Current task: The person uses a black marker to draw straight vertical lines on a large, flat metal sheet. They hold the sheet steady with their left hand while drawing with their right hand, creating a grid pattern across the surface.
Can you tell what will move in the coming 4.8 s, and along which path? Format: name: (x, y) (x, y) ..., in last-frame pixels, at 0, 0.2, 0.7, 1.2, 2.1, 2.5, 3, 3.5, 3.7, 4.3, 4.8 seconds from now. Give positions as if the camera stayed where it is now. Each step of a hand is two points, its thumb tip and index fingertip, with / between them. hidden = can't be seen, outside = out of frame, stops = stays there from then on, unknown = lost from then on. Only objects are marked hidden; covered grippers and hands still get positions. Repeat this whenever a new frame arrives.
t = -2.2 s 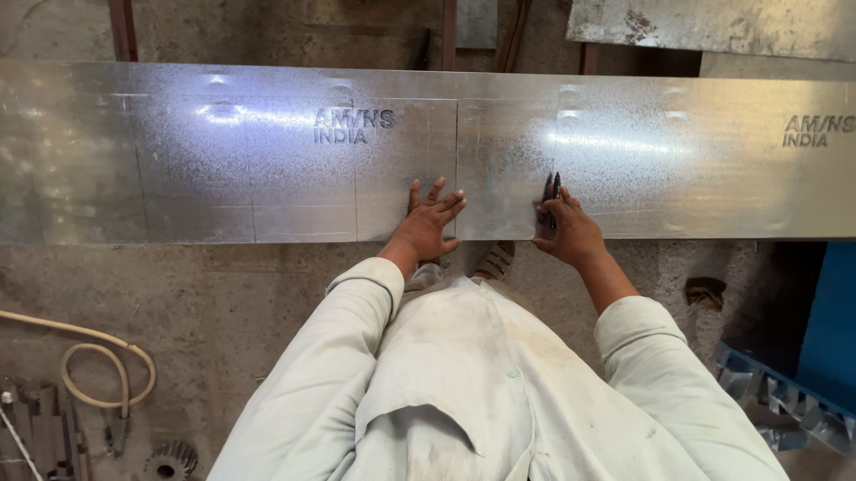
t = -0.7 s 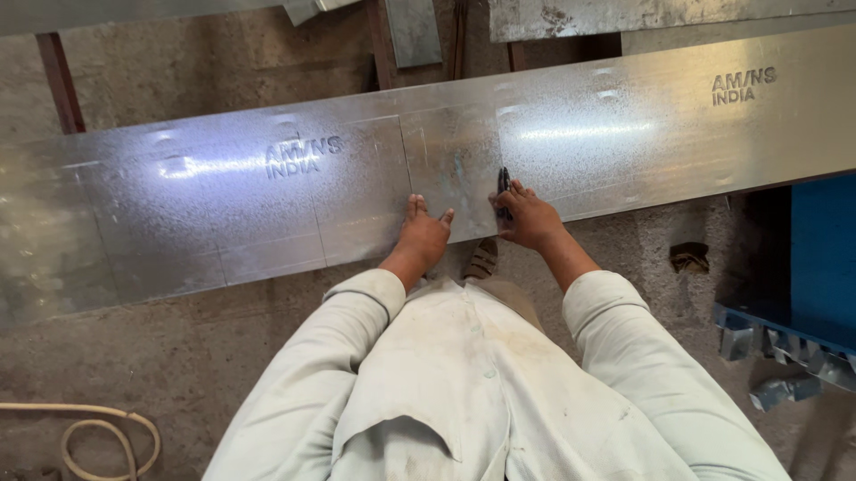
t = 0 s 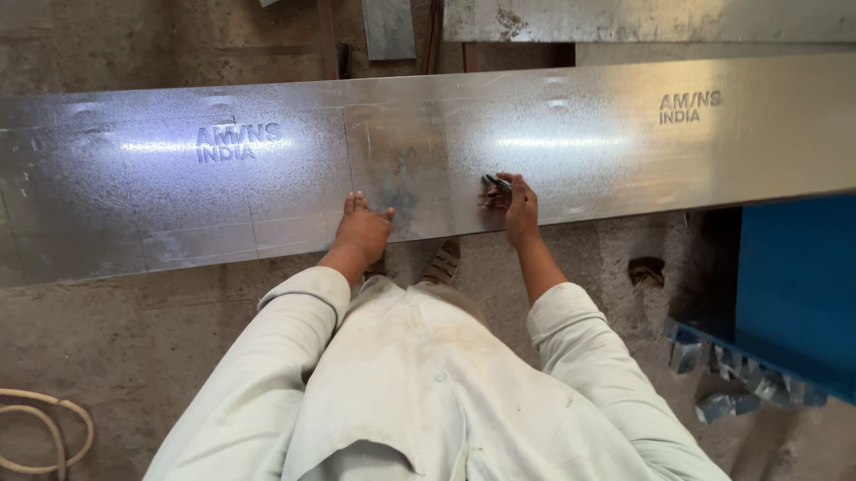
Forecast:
black marker: (499, 183) (490, 168) (479, 131) (471, 116) (469, 220) (460, 276) (498, 303) (494, 294) (493, 294) (496, 265) (461, 248)
small rectangular metal template plate: (399, 172) (400, 175) (403, 175) (404, 176) (397, 177) (393, 177) (434, 199) (428, 200) (424, 198) (416, 219) (369, 192)
left hand: (376, 227)/(390, 208) (373, 229)/(389, 210) (374, 229)/(391, 212) (377, 228)/(393, 211) (372, 234)/(388, 213) (372, 238)/(388, 216) (402, 253)/(416, 232) (398, 253)/(407, 232) (398, 261)/(403, 239) (389, 271)/(400, 258) (352, 244)/(363, 230)
right hand: (518, 178)/(497, 179) (495, 161)/(484, 156) (487, 122)/(473, 123) (470, 107)/(463, 111) (459, 219)/(463, 217) (455, 278)/(459, 274) (481, 297)/(490, 292) (478, 295)/(486, 287) (475, 297)/(484, 288) (480, 266)/(483, 257) (440, 268)/(453, 244)

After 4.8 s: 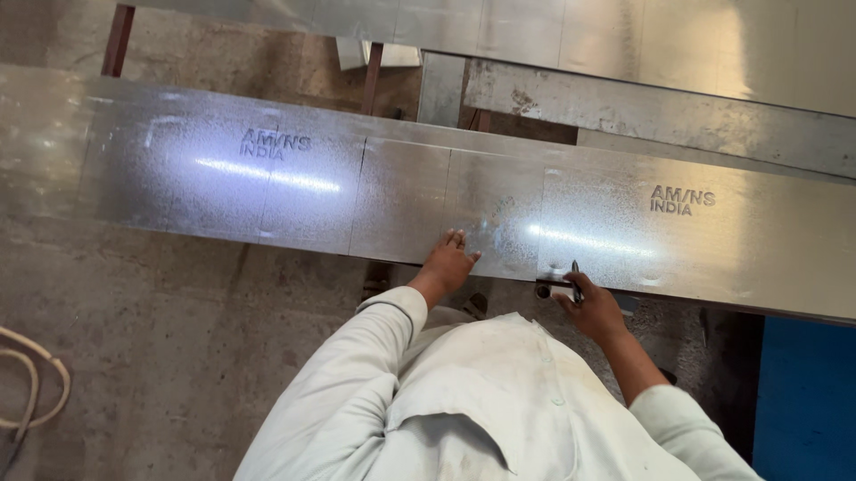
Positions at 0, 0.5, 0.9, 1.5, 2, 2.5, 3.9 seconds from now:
black marker: (576, 282) (519, 240) (515, 238) (521, 235) (522, 236) (521, 234) (554, 200)
small rectangular metal template plate: (492, 216) (478, 205) (473, 205) (480, 201) (482, 199) (481, 199) (465, 179)
left hand: (468, 261)/(476, 250) (432, 268)/(438, 234) (430, 269)/(436, 239) (435, 264)/(442, 236) (436, 263)/(444, 237) (437, 263)/(443, 237) (469, 241)/(493, 196)
right hand: (554, 297)/(567, 277) (505, 275)/(511, 243) (499, 275)/(509, 244) (502, 269)/(516, 242) (505, 270)/(517, 244) (505, 268)/(515, 241) (552, 196)/(549, 196)

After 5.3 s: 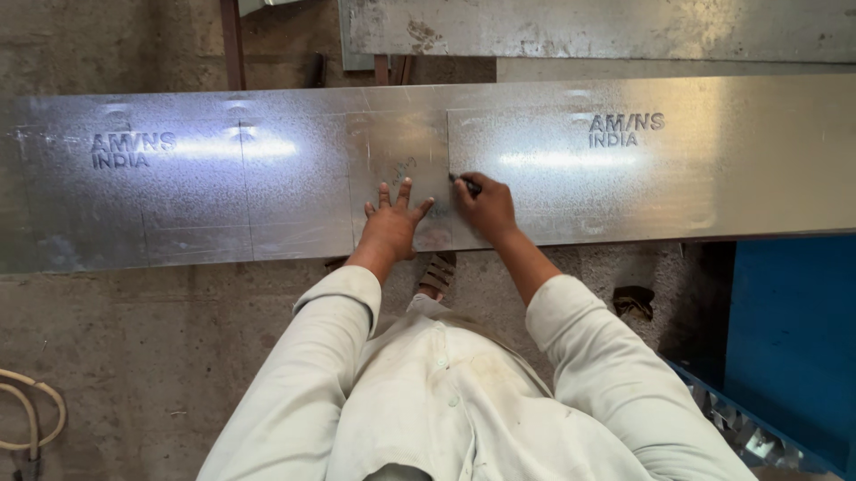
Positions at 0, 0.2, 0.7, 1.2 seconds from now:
black marker: (465, 183) (465, 223) (467, 295) (551, 303)
small rectangular metal template plate: (399, 182) (400, 182) (403, 189) (412, 213)
left hand: (412, 257)/(432, 197) (412, 256)/(432, 196) (413, 262)/(434, 201) (417, 284)/(441, 239)
right hand: (457, 182)/(461, 178) (458, 225)/(463, 218) (460, 298)/(465, 292) (539, 302)/(537, 293)

